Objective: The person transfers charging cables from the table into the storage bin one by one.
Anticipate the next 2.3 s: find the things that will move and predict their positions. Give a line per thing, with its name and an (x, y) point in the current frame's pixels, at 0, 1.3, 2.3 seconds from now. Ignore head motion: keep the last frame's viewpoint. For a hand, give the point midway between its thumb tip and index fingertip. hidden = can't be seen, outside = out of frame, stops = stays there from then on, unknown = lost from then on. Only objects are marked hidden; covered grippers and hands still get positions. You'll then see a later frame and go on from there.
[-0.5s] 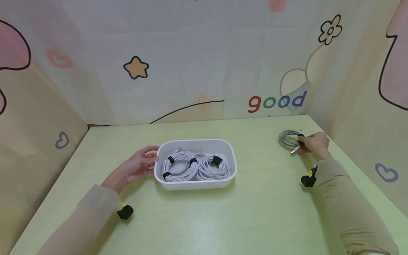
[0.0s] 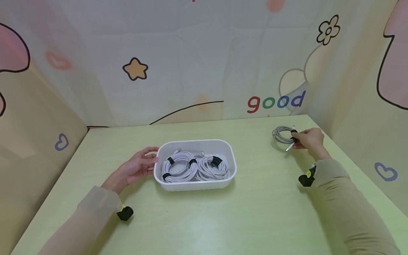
coiled gray charging cable: (284, 135) (260, 131) (232, 137)
right hand: (289, 135) (267, 128) (240, 134)

